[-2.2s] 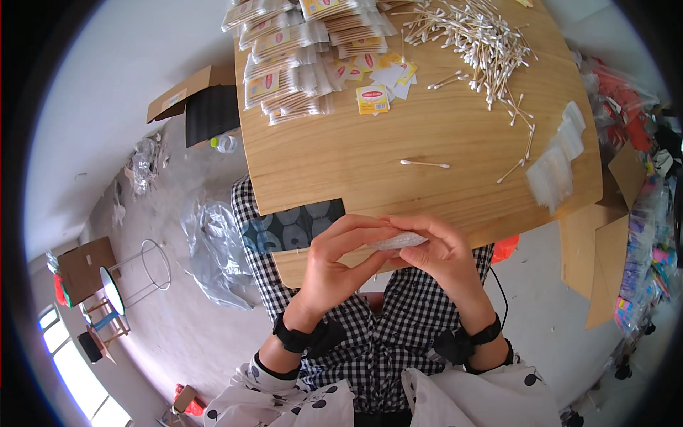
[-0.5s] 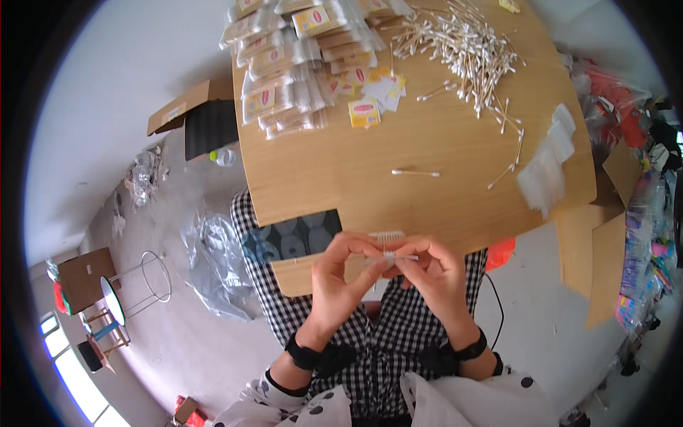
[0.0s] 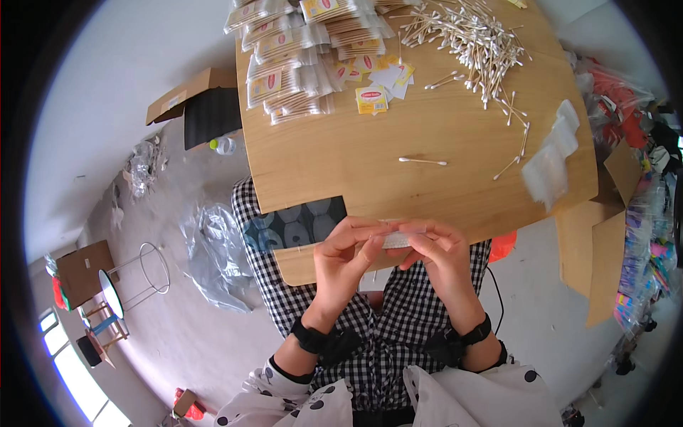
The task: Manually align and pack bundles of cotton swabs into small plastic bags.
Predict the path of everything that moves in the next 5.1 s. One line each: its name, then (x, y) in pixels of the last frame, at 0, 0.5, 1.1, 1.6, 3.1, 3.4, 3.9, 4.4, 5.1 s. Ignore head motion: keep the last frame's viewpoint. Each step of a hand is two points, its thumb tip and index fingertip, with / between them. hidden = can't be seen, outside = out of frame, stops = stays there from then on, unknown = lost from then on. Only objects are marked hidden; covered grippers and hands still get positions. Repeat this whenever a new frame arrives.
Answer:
clear bag of cotton swabs with yellow label: (395, 240) (398, 231) (396, 232) (403, 230) (394, 404) (386, 391) (400, 371) (368, 388) (373, 397)
left hand: (380, 239)/(387, 229) (384, 239)/(389, 226) (381, 239)/(384, 230) (391, 234)/(392, 224) (391, 417)/(381, 407) (382, 409)/(376, 406) (395, 397)/(385, 371) (377, 391)/(372, 378) (369, 400)/(376, 389)
right hand: (412, 234)/(399, 226) (419, 230)/(406, 218) (414, 235)/(408, 231) (410, 230)/(409, 224) (398, 367)/(386, 368) (406, 345)/(391, 349) (452, 356)/(438, 352) (371, 402)/(379, 374) (380, 403)/(374, 396)

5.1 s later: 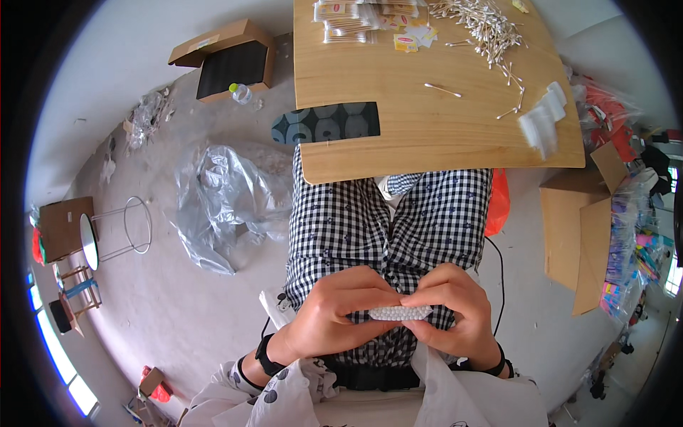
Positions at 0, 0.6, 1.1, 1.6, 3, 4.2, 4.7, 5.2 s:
clear bag of cotton swabs with yellow label: (399, 312) (399, 302) (407, 218) (433, 163) (433, 178) (428, 149) stops
left hand: (390, 323)/(403, 299) (384, 318)/(403, 287) (403, 238)/(413, 197) (425, 176)/(413, 151) (424, 196)/(421, 161) (416, 157)/(418, 139) (414, 159)/(425, 140) (408, 158)/(414, 141)
right hand: (407, 321)/(406, 301) (410, 317)/(413, 289) (416, 238)/(430, 178) (459, 174)/(460, 162) (462, 181)/(466, 173) (437, 152)/(440, 146) (439, 150)/(440, 151) (433, 147)/(435, 143)

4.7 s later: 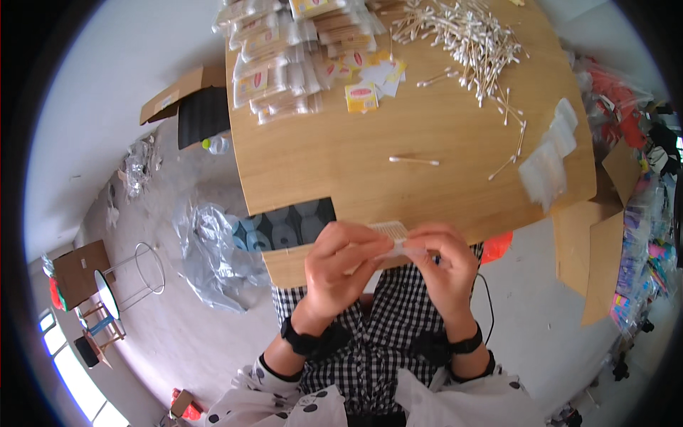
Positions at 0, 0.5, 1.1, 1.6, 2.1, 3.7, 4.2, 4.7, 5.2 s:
clear bag of cotton swabs with yellow label: (393, 239) (394, 241) (396, 237) (391, 240) (390, 246) (395, 277) (400, 278) stops
left hand: (381, 255)/(389, 240) (374, 253)/(379, 237) (380, 248)/(385, 235) (374, 255)/(376, 244) (393, 249)/(385, 236) (357, 280)/(361, 274) (362, 304)/(373, 304) (364, 288)/(362, 278) (359, 279)/(360, 270)
right hand: (408, 245)/(410, 245) (401, 243)/(403, 239) (403, 242)/(407, 238) (405, 246)/(405, 242) (409, 257)/(404, 223) (413, 288)/(411, 270) (421, 286)/(426, 261) (418, 283)/(442, 238) (422, 279)/(440, 235)

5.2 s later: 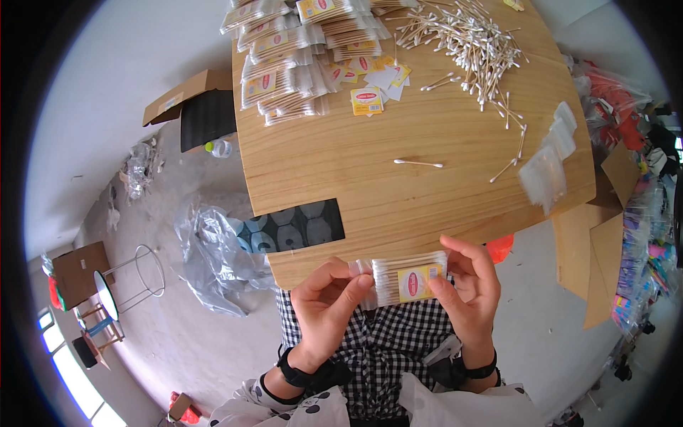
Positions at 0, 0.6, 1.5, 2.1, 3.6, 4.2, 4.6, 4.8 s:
clear bag of cotton swabs with yellow label: (406, 280) (403, 256) (404, 252) outside outside stops
small empty clear plastic bag: hidden hidden hidden hidden (555, 168) (362, 296) (336, 309) (332, 313)
left hand: (364, 281)/(364, 273) (371, 259)/(369, 240) (371, 262)/(367, 245) (370, 324)/(365, 320) (366, 340)/(359, 332) (356, 321)/(359, 311) (340, 317)/(347, 313) (340, 323)/(342, 316)
right hand: (426, 281)/(443, 237) (419, 272)/(441, 226) (407, 259)/(431, 216) outside (545, 176)/(541, 175) (381, 324)/(387, 322) (351, 335)/(345, 313) (349, 326)/(339, 314)

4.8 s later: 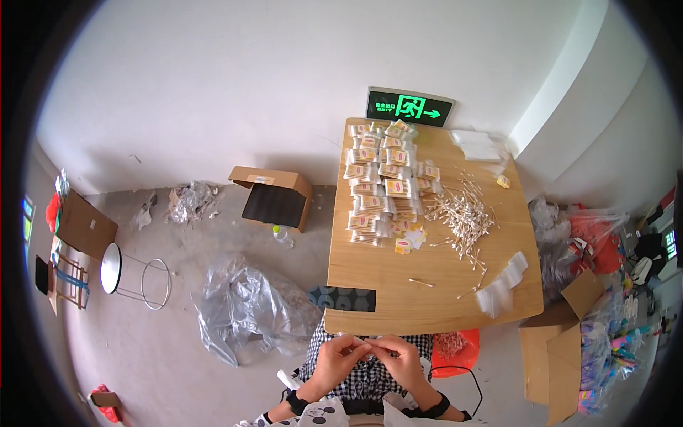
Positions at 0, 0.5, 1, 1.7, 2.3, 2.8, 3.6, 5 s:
small empty clear plastic bag: (364, 342) (372, 347) (349, 350) (313, 299) (326, 297) (336, 296) hidden (326, 297)
single wooden cotton swab: (420, 282) (420, 282) (420, 282) (420, 282) (420, 282) (420, 282) (436, 288) hidden
handful of cotton swabs: hidden hidden hidden hidden hidden hidden (457, 232) (417, 284)
left hand: (367, 348)/(367, 347) (371, 364)/(365, 351) (363, 362)/(358, 333) (315, 309)/(315, 284) (321, 310)/(329, 272) (330, 309)/(341, 272) (463, 259)/(460, 243) (406, 298)/(411, 270)
right hand: (372, 349)/(368, 342) (379, 342)/(383, 337) (355, 347)/(358, 336) (388, 350)/(392, 341) (399, 364)/(405, 353) (400, 361)/(406, 351) (435, 300)/(438, 293) (424, 303)/(429, 284)

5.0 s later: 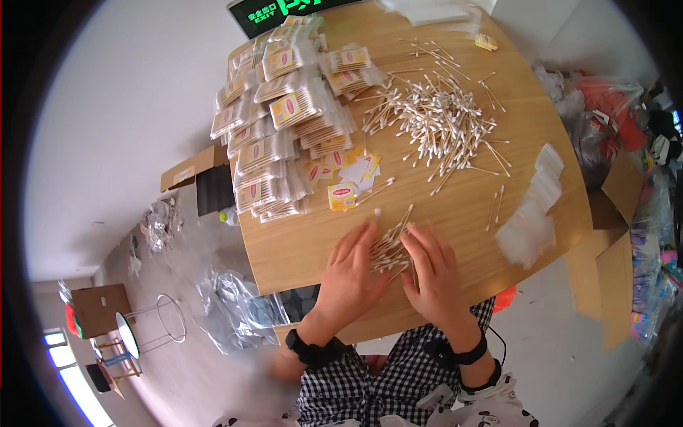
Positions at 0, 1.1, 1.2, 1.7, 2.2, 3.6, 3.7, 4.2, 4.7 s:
handful of cotton swabs: (390, 248) (377, 265) (369, 271) (357, 273) (360, 291) (370, 279) (368, 278) (369, 292) (366, 269)
small bunch of cotton swabs: hidden (429, 245) (440, 227) (421, 205) stops
single wooden cotton swab: hidden hidden (390, 262) (390, 262) (401, 252) (367, 231) (366, 232) (380, 221) (380, 221)
single wooden cotton swab: hidden hidden hidden hidden hidden hidden hidden (356, 264) (403, 303)
left hand: (380, 272)/(370, 231) (356, 280)/(361, 265) (351, 282)/(354, 270) (387, 308)/(362, 256) (412, 329)/(372, 280) (415, 316)/(371, 267) (416, 315)/(374, 266) (414, 331)/(381, 288) (402, 295)/(376, 259)
right hand: (412, 271)/(407, 245) (445, 250)/(442, 247) (454, 238)/(452, 235) (420, 246)/(414, 237) (426, 255)/(421, 253) (404, 230)/(399, 226) (391, 239)/(385, 233) (363, 265)/(358, 258) (403, 298)/(392, 276)

